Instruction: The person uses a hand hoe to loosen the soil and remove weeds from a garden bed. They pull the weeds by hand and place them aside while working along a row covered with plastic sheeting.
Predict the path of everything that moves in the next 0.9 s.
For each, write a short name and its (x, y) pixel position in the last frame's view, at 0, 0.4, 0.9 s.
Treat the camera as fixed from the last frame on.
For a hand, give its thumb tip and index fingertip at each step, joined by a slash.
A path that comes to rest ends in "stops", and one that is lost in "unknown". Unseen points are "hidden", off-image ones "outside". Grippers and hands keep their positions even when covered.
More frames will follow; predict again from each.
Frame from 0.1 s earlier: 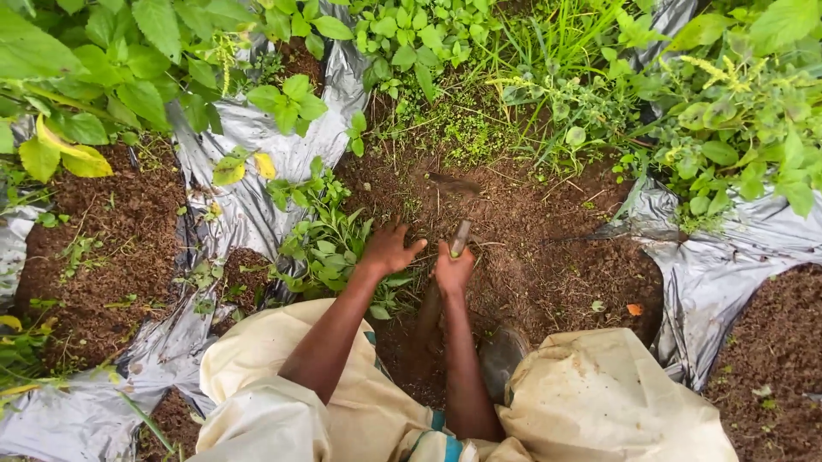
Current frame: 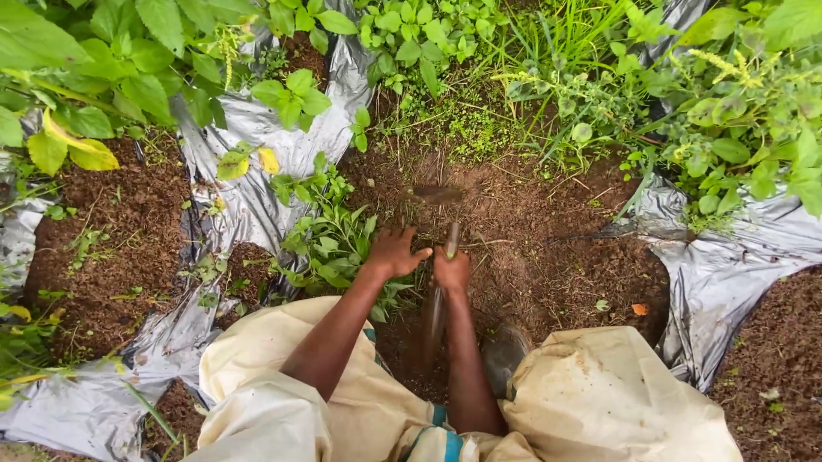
left hand: (435, 245)/(414, 228) (434, 253)/(415, 255) (364, 239)/(319, 244)

